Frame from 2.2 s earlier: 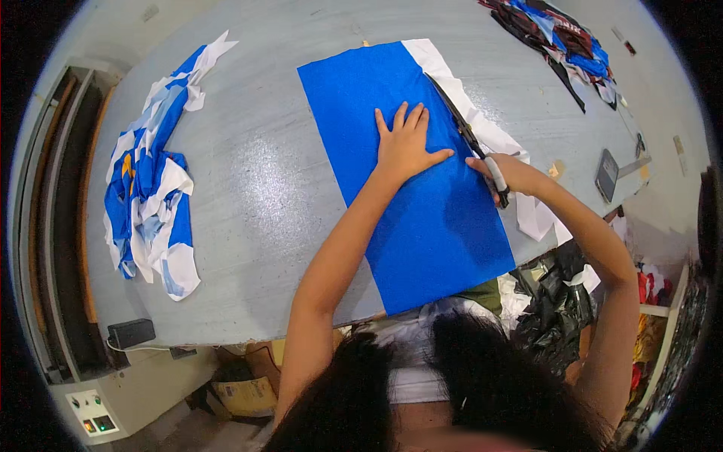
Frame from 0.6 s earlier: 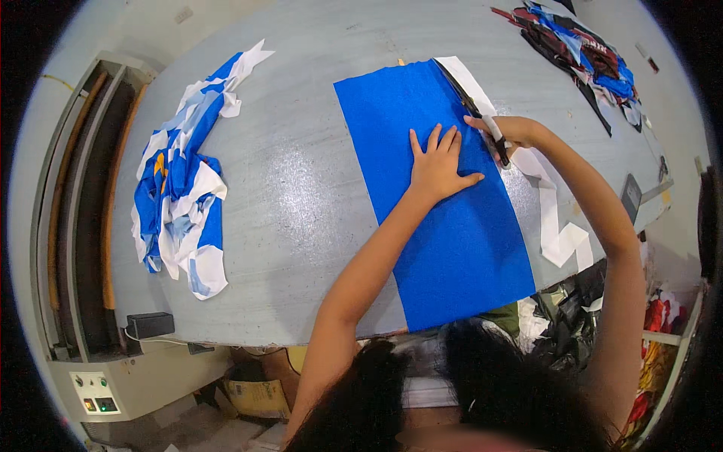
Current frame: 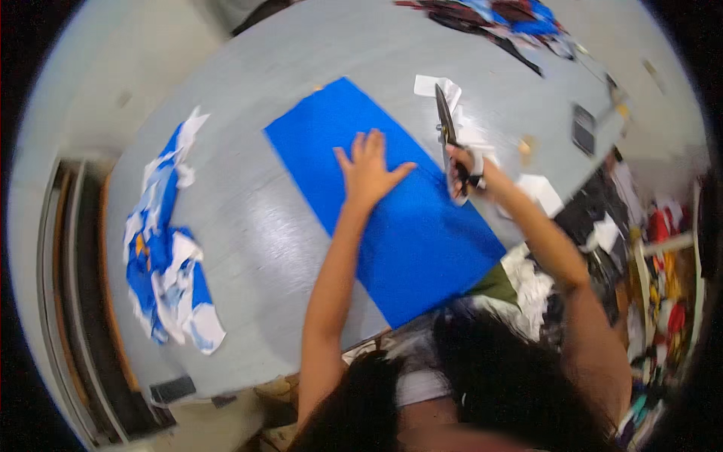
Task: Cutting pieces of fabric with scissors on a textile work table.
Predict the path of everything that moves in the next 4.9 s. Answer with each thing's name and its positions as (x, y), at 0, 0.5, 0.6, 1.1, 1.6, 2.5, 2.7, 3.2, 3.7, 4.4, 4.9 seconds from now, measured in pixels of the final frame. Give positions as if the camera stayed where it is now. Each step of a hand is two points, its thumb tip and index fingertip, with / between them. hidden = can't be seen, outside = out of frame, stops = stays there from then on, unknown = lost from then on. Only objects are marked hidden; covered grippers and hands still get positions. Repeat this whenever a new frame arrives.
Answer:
large black-handled scissors: (451, 141) (538, 162) (533, 149) (512, 150) stops
plain blue fabric panel: (382, 201) (395, 207) (395, 207) (431, 247) (496, 232) (524, 28) stops
blue and white sleeve panel with red emblem: (199, 316) (199, 316) (199, 316) (199, 316) (199, 316) (199, 316) (199, 316) (199, 316) (206, 290) (424, 219) (345, 171)
left hand: (412, 167)/(378, 134) (396, 200)/(362, 153) (404, 250)/(379, 187) (444, 212)/(424, 222) (474, 222)/(465, 197) (449, 272)/(462, 234) (387, 203)/(389, 182) (283, 180)/(275, 167) (221, 228)/(219, 231) (271, 113)/(284, 113) (244, 161)/(229, 152)
right hand: (450, 146)/(452, 169) (532, 186)/(529, 196) (529, 176)/(534, 190) (459, 264)/(453, 208) (502, 223)/(510, 177) (556, 61)/(542, 51) (512, 53)/(507, 49) (336, 154)/(334, 132) (334, 162)/(327, 139) (471, 95)/(461, 82) (399, 77)/(396, 74)

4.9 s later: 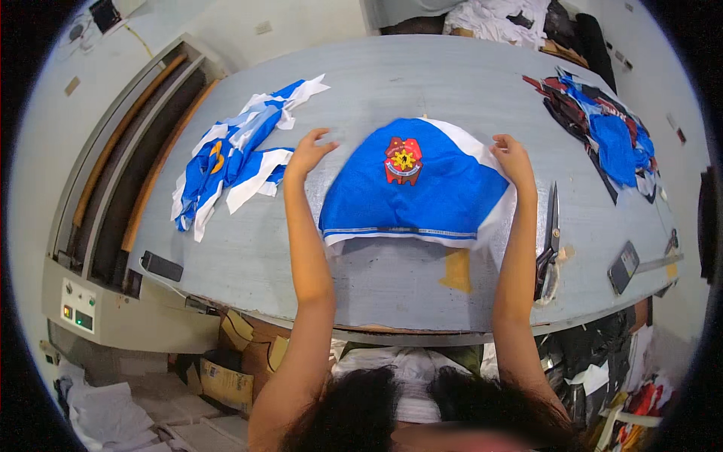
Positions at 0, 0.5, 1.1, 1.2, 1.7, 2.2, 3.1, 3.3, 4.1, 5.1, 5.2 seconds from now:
blue and white sleeve panel with red emblem: (409, 190) (410, 195) (410, 192) (408, 191) (399, 192) (425, 255) (408, 201) (401, 201) stops
left hand: (342, 141)/(334, 128) (361, 161)/(350, 142) (339, 150)/(341, 151) (332, 151)/(334, 150) (383, 182)/(375, 160) (419, 181)/(408, 164) (415, 166)/(401, 138) (378, 240)/(363, 196) (398, 304)/(394, 259) (438, 267)/(455, 253) (443, 263)/(459, 247)
right hand: (490, 146)/(491, 142) (467, 176)/(482, 162) (484, 193)/(491, 164) (487, 191)/(495, 162) (444, 170)/(460, 161) (450, 177)/(453, 157) (471, 131)/(489, 80) (472, 130)/(488, 82) (464, 135)/(457, 103) (544, 289)/(551, 273) (543, 292)/(550, 275)

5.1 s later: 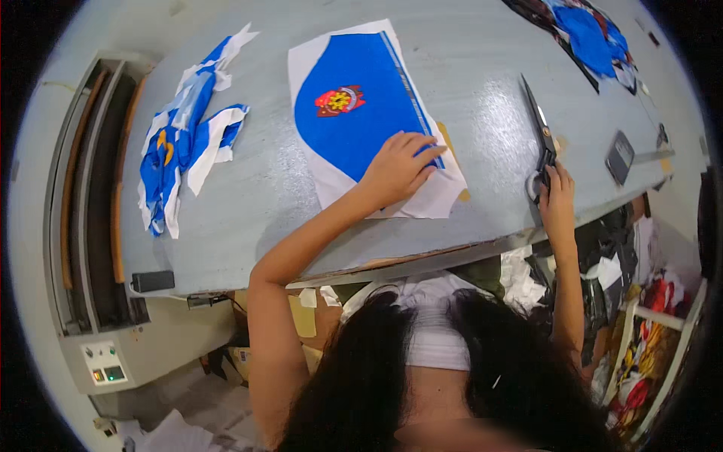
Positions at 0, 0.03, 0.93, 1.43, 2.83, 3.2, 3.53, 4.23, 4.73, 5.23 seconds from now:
large black-handled scissors: (546, 147) (549, 151) (504, 282) (482, 265) (478, 243) (476, 235) (473, 223) (475, 218) (477, 219) (473, 208)
left hand: (430, 180)/(445, 161) (435, 174)/(448, 153) (442, 198)/(446, 158) (444, 205)/(440, 150) (445, 211)/(435, 148) unknown
right hand: (548, 186)/(552, 168) (548, 189)/(552, 170) (519, 340)/(517, 319) (470, 317)/(476, 301) (463, 274)/(476, 274) (462, 267)/(476, 269) (459, 258)/(474, 259) (464, 258)/(479, 263) (466, 261)/(480, 268) (459, 239)/(479, 256)

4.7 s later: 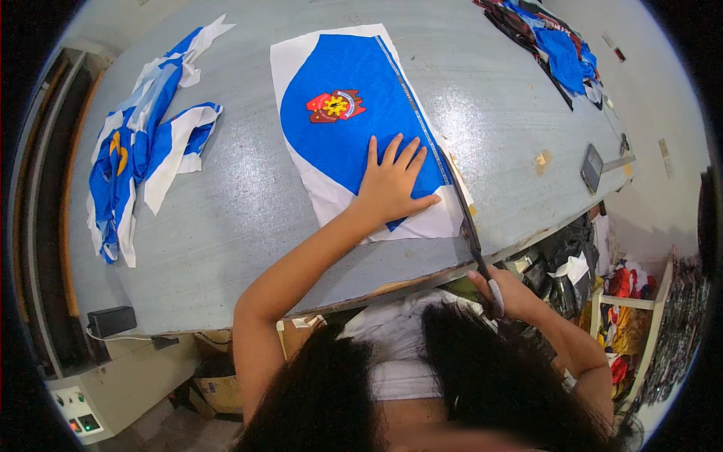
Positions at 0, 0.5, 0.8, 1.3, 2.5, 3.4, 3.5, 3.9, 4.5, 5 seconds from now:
large black-handled scissors: (471, 232) (469, 221) (464, 218) (465, 214) (463, 214) (455, 204) (455, 204) (455, 198) (451, 184) (445, 173)
left hand: (434, 200)/(423, 149) (433, 200)/(420, 146) (434, 199)/(419, 145) (443, 198)/(433, 147) (421, 165)/(412, 124) (424, 170)/(403, 114) stops
right hand: (471, 274)/(477, 278) (465, 253)/(477, 267) (459, 252)/(470, 268) (475, 260)/(469, 255) (470, 251)/(469, 256) (459, 250)/(467, 259) (454, 254)/(467, 260) (454, 241)/(464, 248) (452, 227)/(460, 229) (448, 208)/(462, 227)

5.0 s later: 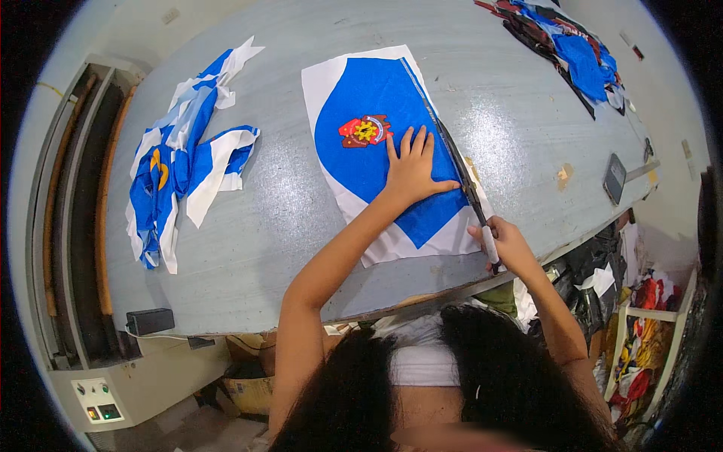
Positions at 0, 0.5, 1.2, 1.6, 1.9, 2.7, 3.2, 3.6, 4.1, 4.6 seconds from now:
large black-handled scissors: (469, 192) (467, 182) (463, 168) (461, 163) (463, 163) (459, 149) (454, 142) (447, 133) (441, 125) (438, 114)
right hand: (471, 226)/(485, 243) (469, 216)/(486, 232) (462, 203)/(481, 217) (459, 195)/(479, 206) (460, 192)/(477, 206) (457, 164)/(467, 190) (448, 157)/(466, 182) (442, 146)/(461, 173) (434, 136)/(453, 166) (425, 116)/(446, 147)

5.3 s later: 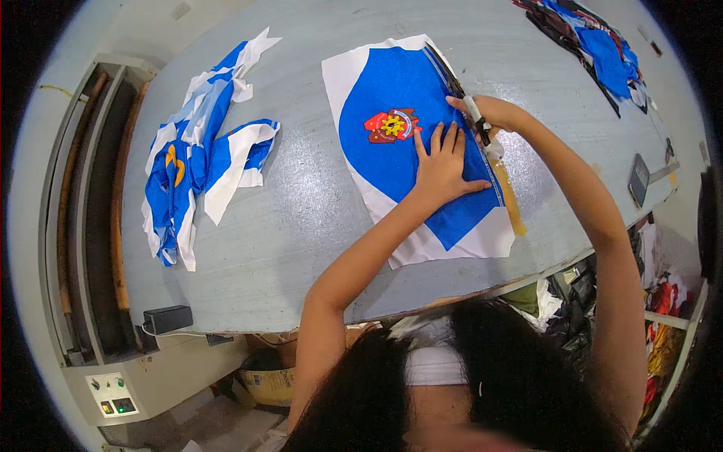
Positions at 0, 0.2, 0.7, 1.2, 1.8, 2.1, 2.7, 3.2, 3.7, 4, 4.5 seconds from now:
large black-handled scissors: (460, 93) (460, 88) (447, 67) (572, 199) (619, 249) (607, 238) (588, 226) (568, 283) (562, 272) stops
blue and white sleeve panel with red emblem: (416, 146) (416, 146) (416, 146) (412, 147) (409, 148) (475, 150) (432, 159) (437, 165) stops
thin white fabric strip: (495, 147) (495, 147) (487, 128) (593, 178) (633, 237) hidden hidden hidden hidden hidden hidden
right hand: (446, 95)/(467, 122) (443, 85)/(464, 115) (434, 73)/(451, 92) (562, 198)/(548, 209) (608, 259)/(597, 253) (599, 261)/(586, 262) (599, 249)/(578, 253) (575, 338)/(575, 331) (568, 317)/(568, 317) stops

